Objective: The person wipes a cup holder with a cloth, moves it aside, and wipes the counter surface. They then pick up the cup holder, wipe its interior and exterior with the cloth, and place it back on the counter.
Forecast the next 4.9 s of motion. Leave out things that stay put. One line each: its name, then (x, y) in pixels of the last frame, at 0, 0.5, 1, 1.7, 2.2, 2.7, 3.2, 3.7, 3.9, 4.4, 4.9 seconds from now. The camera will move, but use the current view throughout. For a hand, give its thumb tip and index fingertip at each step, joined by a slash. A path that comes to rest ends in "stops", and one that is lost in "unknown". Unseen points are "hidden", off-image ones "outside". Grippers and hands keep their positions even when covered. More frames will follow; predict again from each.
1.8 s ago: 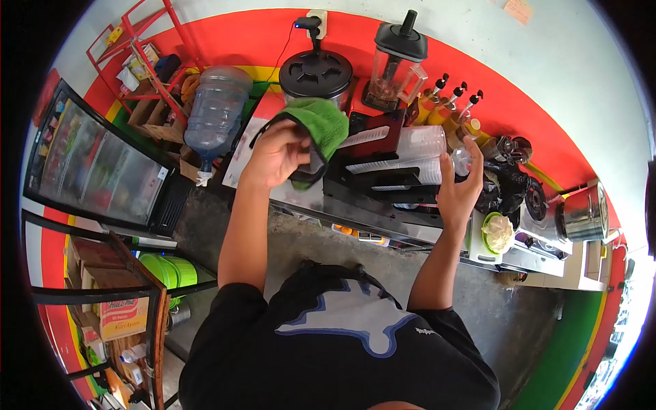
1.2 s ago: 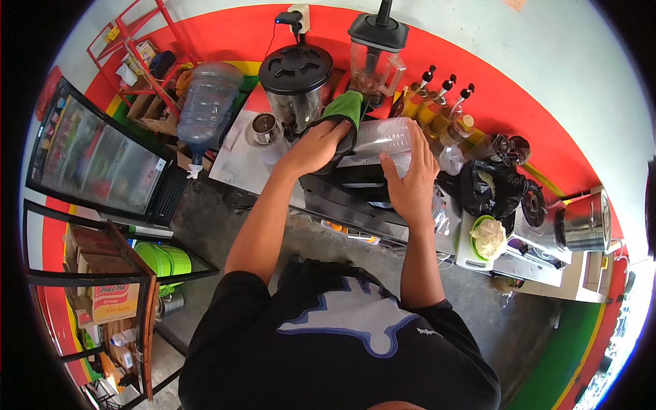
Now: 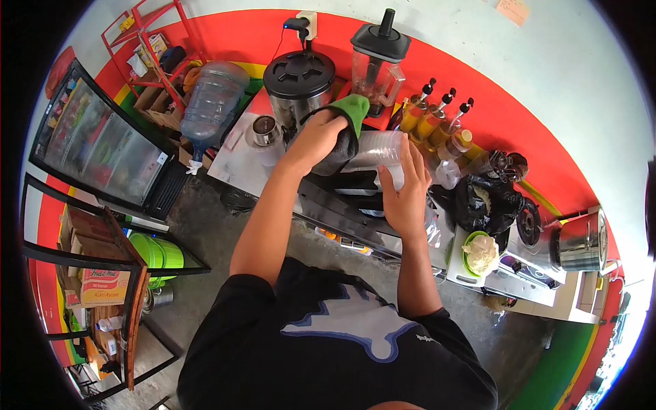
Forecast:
green and black cloth: (345, 125) (345, 136) (336, 141) (327, 142) (351, 145) (325, 140) (314, 141) (307, 164) (313, 148) (302, 169) (310, 154)
black cup holder with stacked plastic cups: (361, 182) (347, 178) (337, 174) (350, 165) (332, 173) (315, 151) (307, 149) (300, 148) (297, 148) (291, 148) (291, 142)
left hand: (351, 120)/(356, 112) (331, 147)/(336, 143) (318, 154)/(330, 125) (310, 152)/(331, 130) (343, 139)/(366, 115) (318, 147)/(326, 135) (304, 143)/(316, 135) (316, 152)/(326, 150) (315, 145)/(328, 142) (313, 163)/(320, 155) (315, 166)/(321, 151)
right hand: (383, 167)/(405, 133) (377, 160)/(407, 135) (381, 157)/(409, 137) (381, 161)/(413, 143) (380, 161)/(408, 140) (347, 142)/(379, 108) unknown

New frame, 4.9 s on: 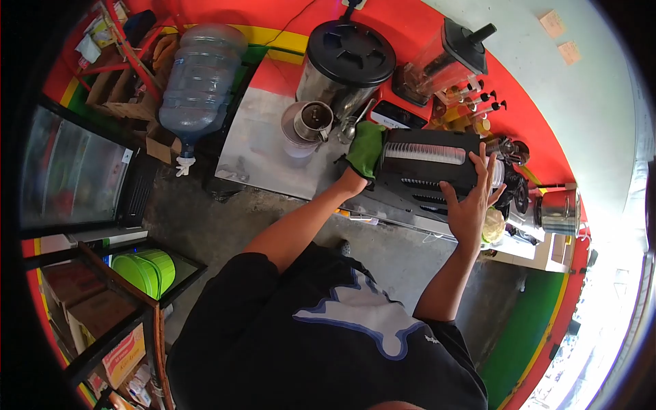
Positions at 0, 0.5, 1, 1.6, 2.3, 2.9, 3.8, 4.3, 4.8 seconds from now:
green and black cloth: (365, 148) (336, 169) (375, 145) (361, 152) (360, 153) (377, 144) (380, 147) (356, 185) (356, 187)
black cup holder with stacked plastic cups: (422, 169) (419, 171) (418, 169) (420, 171) (423, 170) (420, 165) (410, 164) (403, 167) (403, 167)
left hand: (372, 162)/(379, 145) (340, 172)/(329, 171) (381, 151)/(377, 136) (362, 152)/(362, 136) (358, 143)/(371, 134) (374, 126)/(385, 113) (374, 140)/(386, 124) (351, 154)/(364, 152) (355, 136)/(363, 135)
right hand: (443, 181)/(471, 152) (442, 179)/(470, 153) (444, 179)/(469, 152) (442, 179)/(469, 152) (443, 179)/(468, 152) (438, 178)/(467, 158) (441, 177)/(469, 158) (454, 189)/(482, 160) (468, 208)/(496, 197)

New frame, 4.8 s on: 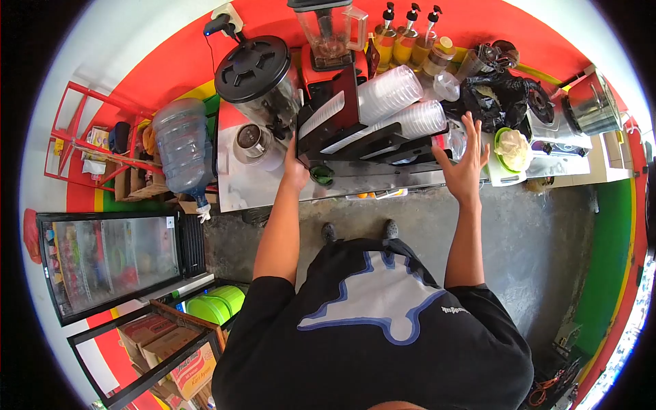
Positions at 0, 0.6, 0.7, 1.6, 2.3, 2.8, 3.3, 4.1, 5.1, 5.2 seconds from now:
green and black cloth: (321, 174) (327, 175) (329, 176) (357, 175) (465, 175) (486, 134) (446, 66) (380, 133) (377, 135) (368, 135)
black cup holder with stacked plastic cups: (364, 131) (364, 131) (364, 131) (364, 131) (364, 131) (371, 128) (368, 141) (369, 162) (363, 165) (362, 164)
left hand: (292, 132)/(307, 125) (308, 156)/(318, 144) (301, 167)/(311, 152) (331, 190)/(336, 153) (347, 134)/(342, 118) (329, 126)/(317, 106) (335, 96)/(328, 84) (324, 90)/(312, 91) (328, 84)/(311, 93) (329, 83)/(312, 92)
right hand: (432, 145)/(465, 115) (435, 160)/(463, 130) (436, 161)/(463, 131) (470, 152)/(474, 126) (473, 154)/(466, 144) (504, 112)/(493, 105) (454, 37)/(438, 41) (382, 128)/(378, 145) (388, 137)/(381, 150) (373, 136)/(371, 152)

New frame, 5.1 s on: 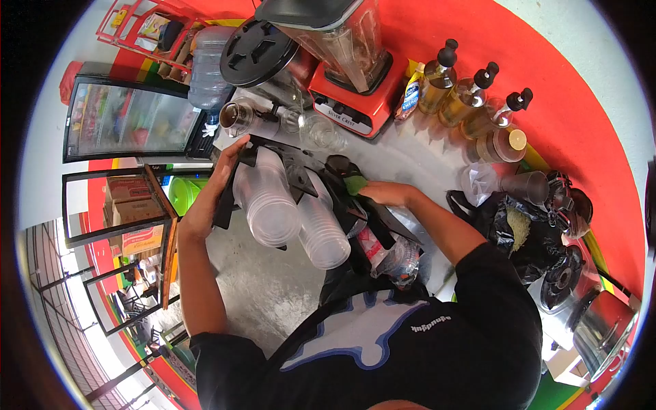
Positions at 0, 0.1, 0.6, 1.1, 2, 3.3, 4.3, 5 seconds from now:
green and black cloth: (352, 180) (345, 173) (294, 145) (302, 149) (443, 240) (372, 256) (239, 178) (230, 129)
black cup holder with stacked plastic cups: (302, 205) (300, 205) (296, 208) (303, 213) (291, 223) (311, 198) (290, 185) (290, 185)
left hand: (225, 161)/(246, 136) (225, 161)/(246, 136) (226, 160)/(247, 135) (224, 162)/(248, 136) (218, 159)/(254, 147) (245, 194)/(238, 164) (231, 184)/(236, 174) (213, 132)/(213, 124)
right hand: (355, 193)/(347, 195) (344, 180)/(337, 190) (292, 147)/(282, 159) (300, 154)/(295, 169) (471, 242)/(451, 228) (365, 234)/(347, 225) (240, 175)/(243, 173) (229, 126)/(244, 125)

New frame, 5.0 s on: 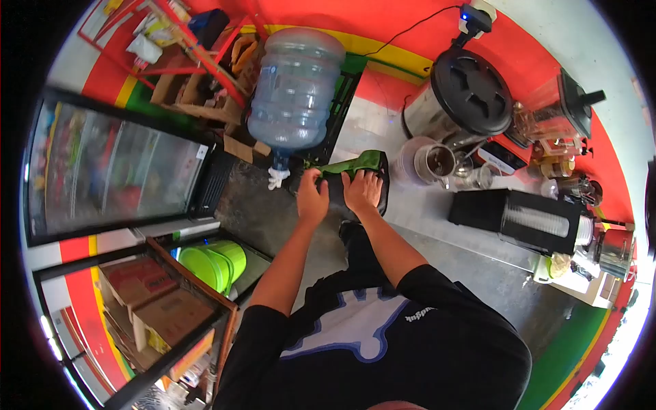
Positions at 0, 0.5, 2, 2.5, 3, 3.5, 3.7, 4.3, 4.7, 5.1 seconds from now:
green and black cloth: (348, 174) (371, 123) (359, 144) (365, 118) (369, 110) (371, 111) (376, 97) (377, 101) (368, 92) (374, 91)
left hand: (322, 180)/(317, 169) (348, 145)/(347, 124) (294, 118)/(300, 95) (294, 95)/(293, 70) stops
right hand: (344, 171)/(361, 168) (360, 116)/(375, 121) (337, 139)/(359, 122) (345, 118)/(359, 102) (357, 103)/(370, 88) (350, 106)/(366, 92) (364, 88)/(384, 81) (372, 88)/(393, 83) (356, 85)/(371, 72) (363, 83)/(374, 71)

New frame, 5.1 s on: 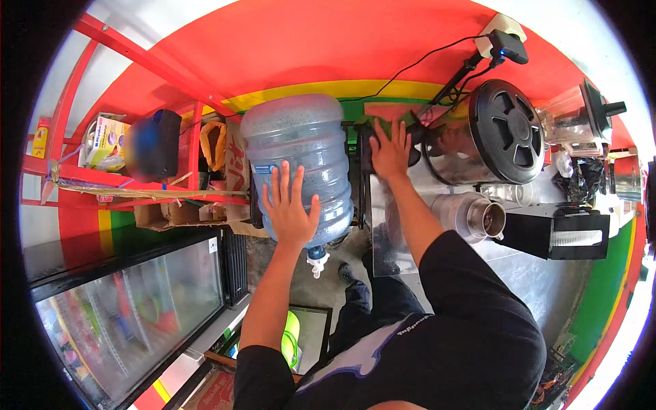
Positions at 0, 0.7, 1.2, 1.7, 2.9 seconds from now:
green and black cloth: (387, 141) (387, 139) (388, 167) (393, 158) (386, 212)
right hand: (372, 136)/(377, 116) (371, 129)/(378, 110) (371, 168)/(382, 145) (376, 156)/(391, 135) (363, 227)/(369, 200)

